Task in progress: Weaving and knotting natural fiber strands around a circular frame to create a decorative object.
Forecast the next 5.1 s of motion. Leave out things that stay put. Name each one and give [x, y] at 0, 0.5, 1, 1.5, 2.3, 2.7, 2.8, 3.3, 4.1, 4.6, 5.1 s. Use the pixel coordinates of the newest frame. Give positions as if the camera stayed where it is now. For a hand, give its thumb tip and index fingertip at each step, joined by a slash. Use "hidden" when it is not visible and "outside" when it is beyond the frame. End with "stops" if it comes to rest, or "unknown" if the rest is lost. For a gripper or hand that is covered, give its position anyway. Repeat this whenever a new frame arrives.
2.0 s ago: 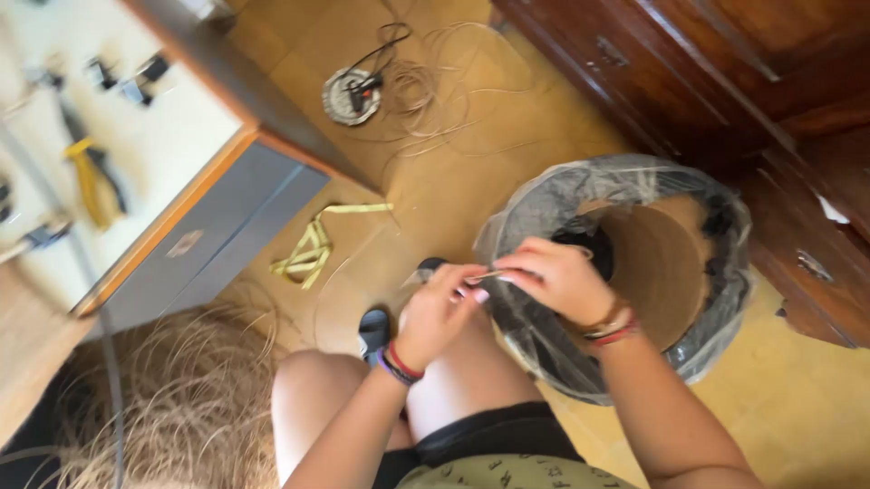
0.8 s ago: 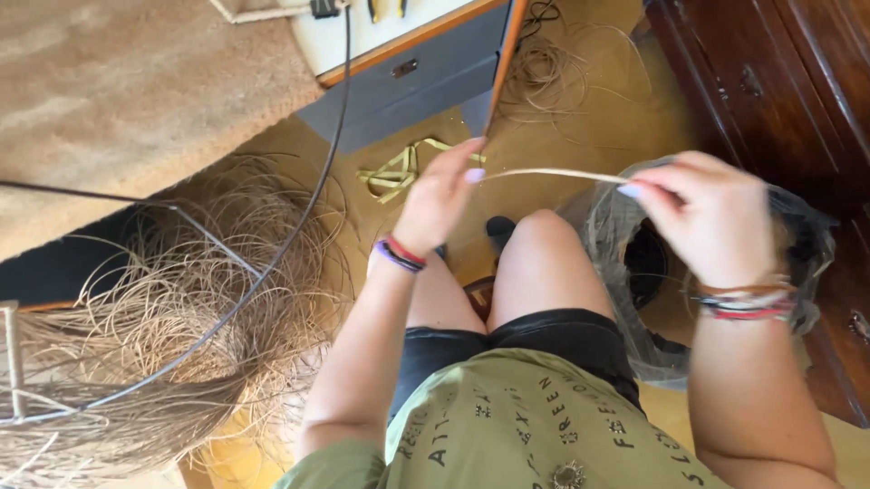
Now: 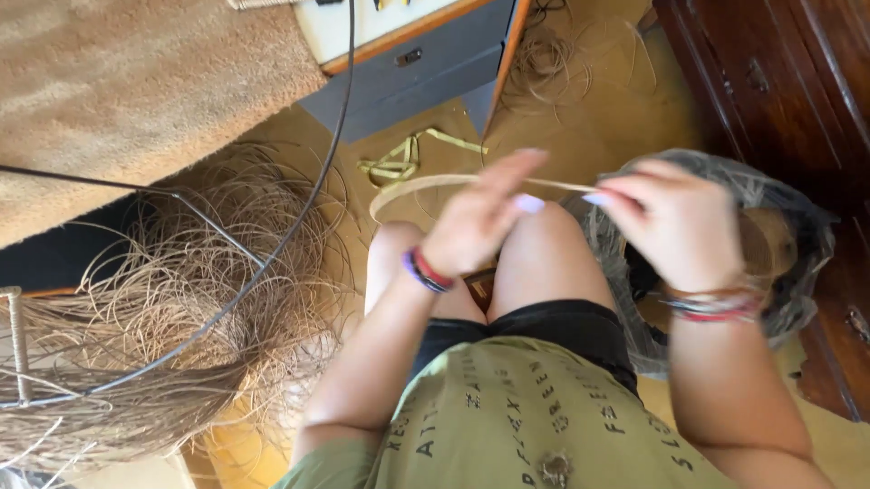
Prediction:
long tan fiber cord: [551, 183] [563, 166] [546, 142] [574, 185] [555, 189] [537, 166] [539, 172] [519, 194] [292, 78] [230, 41] [255, 46]
left hand: [530, 204]/[540, 158] [513, 172]/[515, 141] [433, 167]/[432, 157] [532, 188]/[531, 179] [489, 187]/[478, 156] [431, 172]/[425, 171] [456, 181]/[446, 152] [491, 204]/[496, 172] [241, 104]/[265, 111] [193, 75]/[211, 76] [220, 77]/[234, 86]
right hand: [601, 196]/[604, 182] [652, 184]/[655, 174] [710, 180]/[719, 167] [626, 197]/[626, 186] [648, 202]/[655, 195] [681, 188]/[689, 177] [647, 189]/[657, 182] [555, 196]/[553, 197] [324, 15]/[314, 5] outside outside

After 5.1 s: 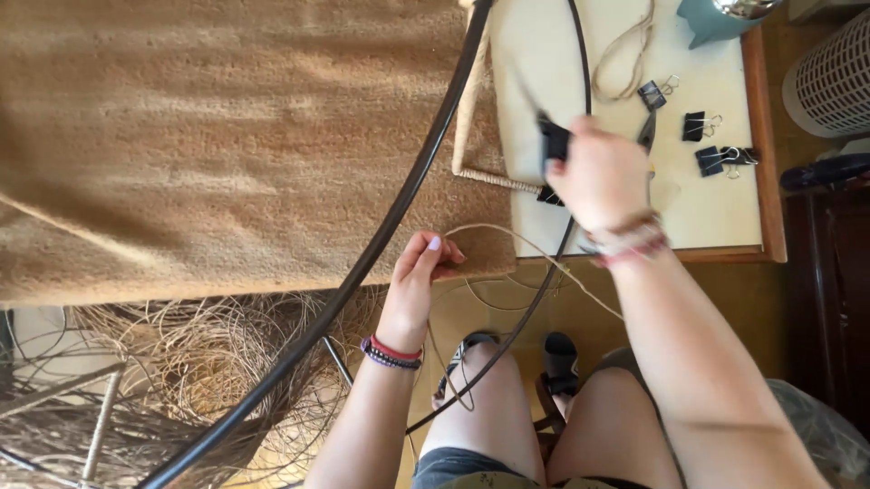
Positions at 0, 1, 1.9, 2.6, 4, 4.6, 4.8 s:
long tan fiber cord: [483, 225] [614, 356] [553, 277] [552, 236] [345, 456] outside outside
black-handled scissors: [546, 129] [630, 361] [587, 237] [454, 139] stops
black binder clip: [695, 126] [695, 126] [695, 126] hidden [384, 240] [61, 464] [61, 464]
left hand: [433, 240]/[445, 254] [587, 365]/[597, 371] [546, 299]/[561, 288] [549, 202]/[561, 187] [330, 434]/[349, 408] outside outside
right hand: [557, 168]/[582, 146] [616, 414]/[609, 363] [607, 292]/[623, 251] [642, 175]/[661, 135] [405, 230]/[389, 223] outside outside

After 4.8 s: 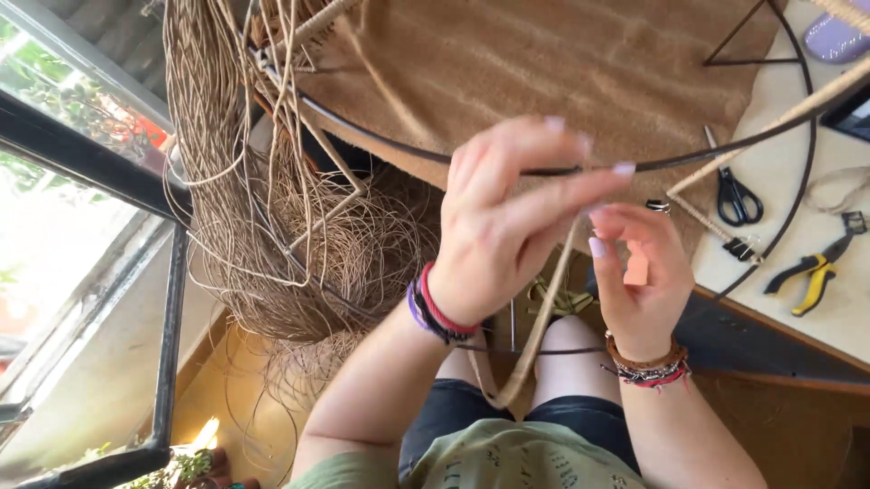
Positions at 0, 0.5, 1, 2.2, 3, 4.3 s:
long tan fiber cord: [553, 292] [629, 247] [681, 203] [612, 233] [621, 139] [568, 211]
left hand: [595, 209]/[618, 174] [646, 142]/[669, 135] [657, 129]/[677, 107] [652, 148]/[679, 126] [588, 125]/[615, 97] [669, 253]/[691, 258]
right hand: [595, 244]/[604, 225] [639, 171]/[644, 157] [627, 162]/[637, 152] [635, 162]/[622, 155] [625, 163]/[633, 138] [693, 199]/[620, 217]

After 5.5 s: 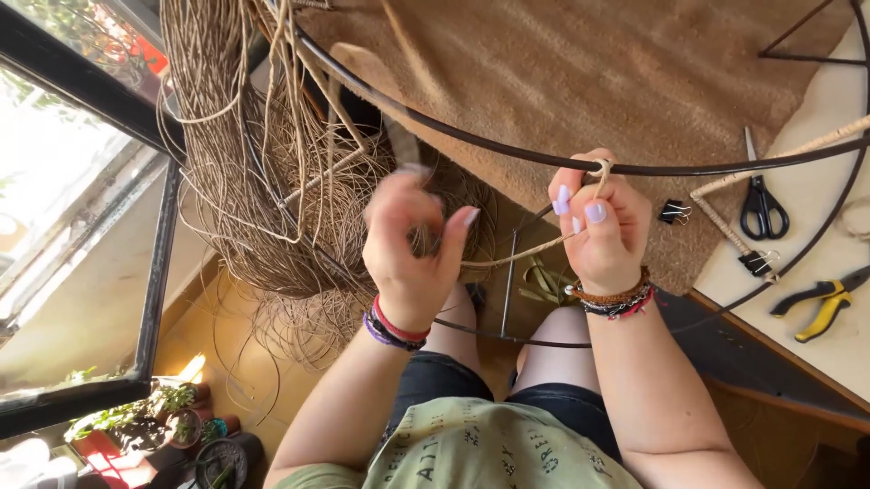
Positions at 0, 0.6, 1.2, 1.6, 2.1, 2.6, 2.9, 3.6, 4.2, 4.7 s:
long tan fiber cord: [544, 246] [565, 188] [558, 277] [533, 268] [553, 283] [584, 211] [616, 216] [571, 171] [575, 180] [563, 175]
left hand: [475, 204]/[441, 213] [500, 303]/[558, 217] [526, 289]/[493, 299] [494, 274]/[480, 285] [544, 179]/[566, 149] [594, 196]/[601, 170] [585, 182]/[594, 167] [603, 193]/[605, 170] [594, 198]/[602, 170] [546, 251]/[567, 192]
right hand: [587, 205]/[576, 231] [590, 199]/[570, 224] [586, 206]/[557, 226] [584, 207]/[556, 227] [591, 208]/[566, 234] [610, 212]/[589, 198] [606, 179]/[580, 186] [576, 94]/[583, 130] [642, 200]/[616, 164] [572, 246]/[582, 200]

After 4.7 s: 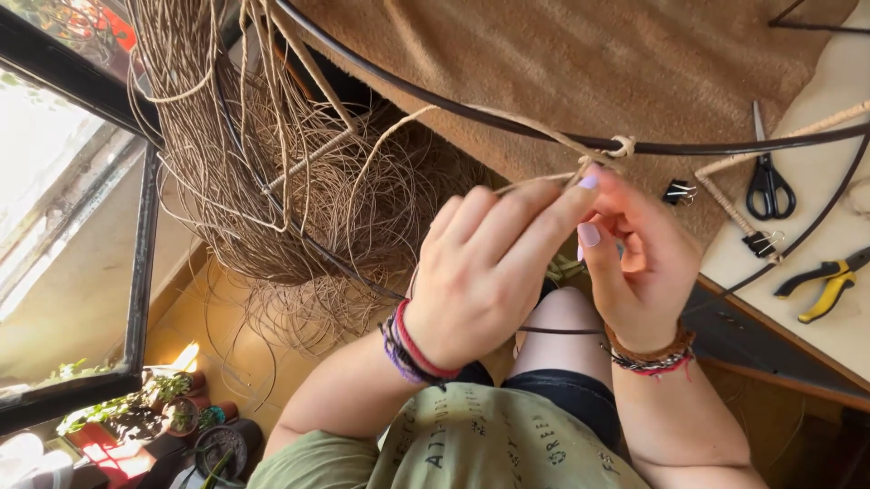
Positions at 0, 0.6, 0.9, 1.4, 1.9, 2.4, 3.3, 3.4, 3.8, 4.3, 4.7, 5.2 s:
long tan fiber cord: [578, 152] [566, 175] [593, 192] [594, 202] [607, 198] [600, 190] [576, 181] [611, 183] [567, 182] [568, 184] [585, 159] [615, 180]
left hand: [561, 233]/[586, 170] [594, 277]/[588, 233] [596, 285]/[604, 268] [591, 274]/[613, 255] [576, 303]/[630, 251] [573, 290]/[625, 255] [576, 281]/[603, 262] [579, 289]/[623, 260] [576, 280]/[610, 236] [584, 291]/[598, 257] [553, 204]/[580, 174] [567, 279]/[587, 263]
right hand: [584, 229]/[596, 180] [582, 289]/[588, 288] [627, 278]/[606, 246] [579, 314]/[583, 309] [616, 314]/[612, 330] [626, 330]/[619, 353] [675, 301]/[626, 316] [572, 329]/[566, 325] [614, 303]/[577, 301] [597, 321]/[568, 305] [599, 260]/[573, 223] [623, 204]/[584, 170]

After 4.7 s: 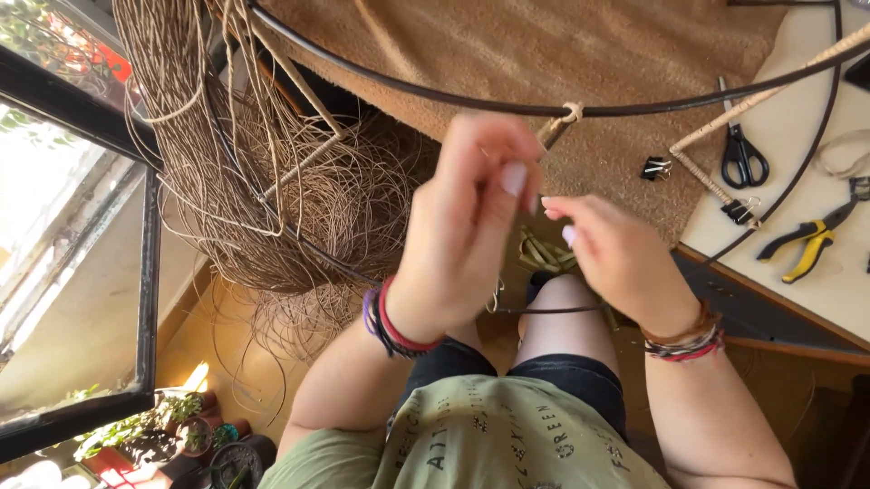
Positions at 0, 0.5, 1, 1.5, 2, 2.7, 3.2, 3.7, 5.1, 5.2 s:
long tan fiber cord: [546, 136] [574, 152] [592, 145] [569, 122] [577, 123] [543, 233] [545, 246] [569, 192] [591, 158] [576, 131]
left hand: [514, 177]/[530, 142] [540, 252]/[557, 234] [558, 150]/[558, 120] [559, 152]/[553, 132] [518, 104]/[547, 96] [412, 185]/[446, 178] [416, 216]/[380, 137] [513, 196]/[524, 119] [557, 143]/[577, 130] [540, 128]/[578, 130]
right hand: [576, 237]/[548, 203] [583, 174]/[544, 145] [615, 160]/[604, 153] [572, 80]/[570, 92] [505, 94]/[506, 90] [597, 165]/[575, 136] [597, 163]/[569, 139] [589, 171]/[562, 147] [614, 94]/[614, 89] [578, 83]/[569, 85]

